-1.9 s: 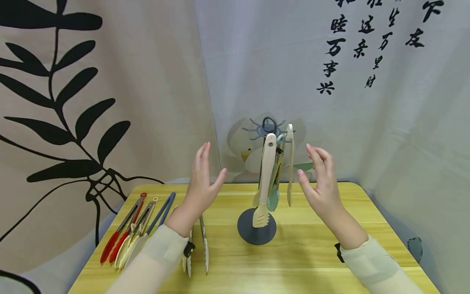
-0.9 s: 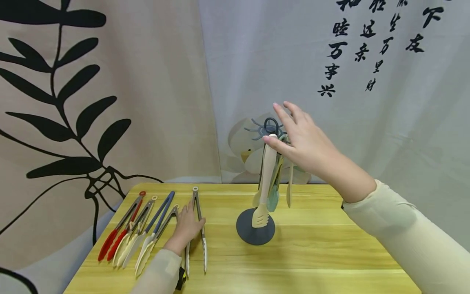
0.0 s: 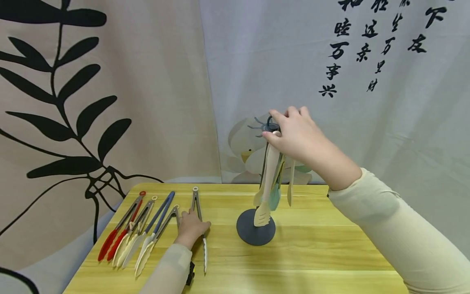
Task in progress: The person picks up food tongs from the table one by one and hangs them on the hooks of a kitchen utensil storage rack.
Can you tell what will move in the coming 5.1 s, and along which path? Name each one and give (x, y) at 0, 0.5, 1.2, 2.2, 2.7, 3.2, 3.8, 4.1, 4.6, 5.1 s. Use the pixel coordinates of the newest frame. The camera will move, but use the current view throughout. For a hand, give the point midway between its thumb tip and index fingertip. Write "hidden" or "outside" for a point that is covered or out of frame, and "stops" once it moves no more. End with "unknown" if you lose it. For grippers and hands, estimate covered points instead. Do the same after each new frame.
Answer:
steel tongs with white tips: (198, 229) (197, 229) (200, 225) (205, 215) (206, 213) (209, 206) (211, 196) (213, 192) (217, 186) (220, 184)
left hand: (195, 215) (193, 217) (195, 216) (203, 203) (204, 202) (206, 196) (207, 190) (209, 188) (212, 187) (215, 186)

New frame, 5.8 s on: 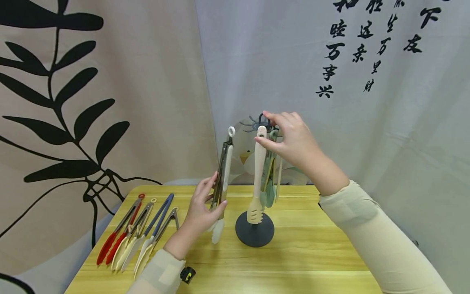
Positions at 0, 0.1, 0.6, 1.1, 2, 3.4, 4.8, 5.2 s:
steel tongs with white tips: (222, 184) (223, 184) (225, 184) (225, 183) (228, 182) (236, 182) (242, 181) (244, 182)
left hand: (218, 187) (218, 187) (220, 188) (221, 187) (224, 185) (232, 185) (238, 187) (238, 188)

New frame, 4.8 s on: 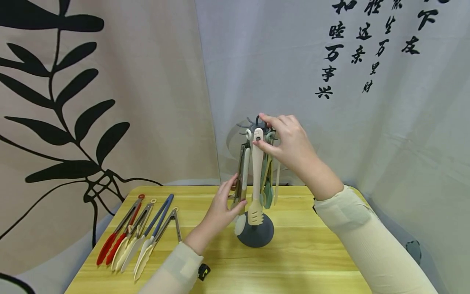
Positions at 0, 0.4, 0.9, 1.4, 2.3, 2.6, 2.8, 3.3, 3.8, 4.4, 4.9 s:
steel tongs with white tips: (242, 181) (244, 182) (248, 180) (253, 178) stops
left hand: (238, 187) (238, 189) (236, 191) (229, 193) (201, 205) (190, 211) (184, 213) (177, 223) (172, 226) stops

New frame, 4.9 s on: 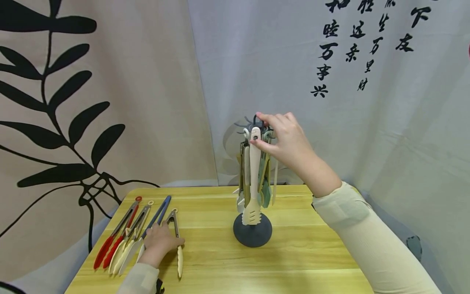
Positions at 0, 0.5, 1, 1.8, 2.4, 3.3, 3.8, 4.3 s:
steel tongs with cream tips: (168, 237) (171, 235) (174, 233) (182, 224) (186, 220) (189, 215) (191, 215) (193, 213)
left hand: (170, 232) (172, 227) (173, 224) (181, 213) (184, 208) (188, 205) (190, 204) (192, 203)
right hand: (249, 129) (250, 129) (250, 129) (250, 129) (253, 128) stops

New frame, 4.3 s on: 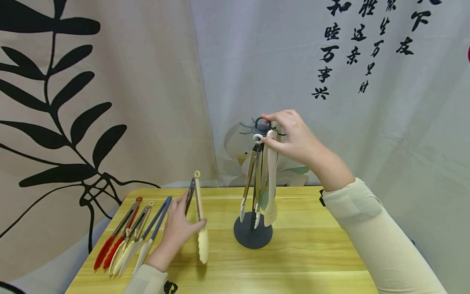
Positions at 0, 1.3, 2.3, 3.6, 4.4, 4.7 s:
steel tongs with cream tips: (195, 213) (200, 208) (210, 198) (224, 188) (228, 184) (230, 182)
left hand: (193, 204) (198, 200) (209, 192) (223, 181) (227, 177) (229, 175)

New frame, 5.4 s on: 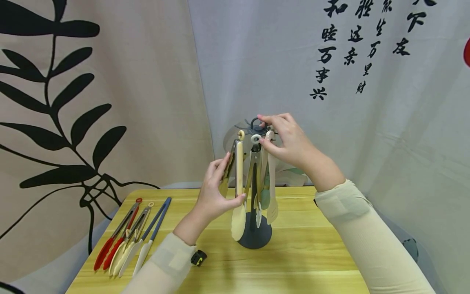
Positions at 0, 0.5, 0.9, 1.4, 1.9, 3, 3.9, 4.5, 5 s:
steel tongs with cream tips: (235, 182) (238, 181) (240, 180) (242, 179) (244, 177) stops
left hand: (233, 174) (235, 173) (237, 172) (238, 173) (240, 174) (238, 176) (218, 180) (194, 191) (181, 204)

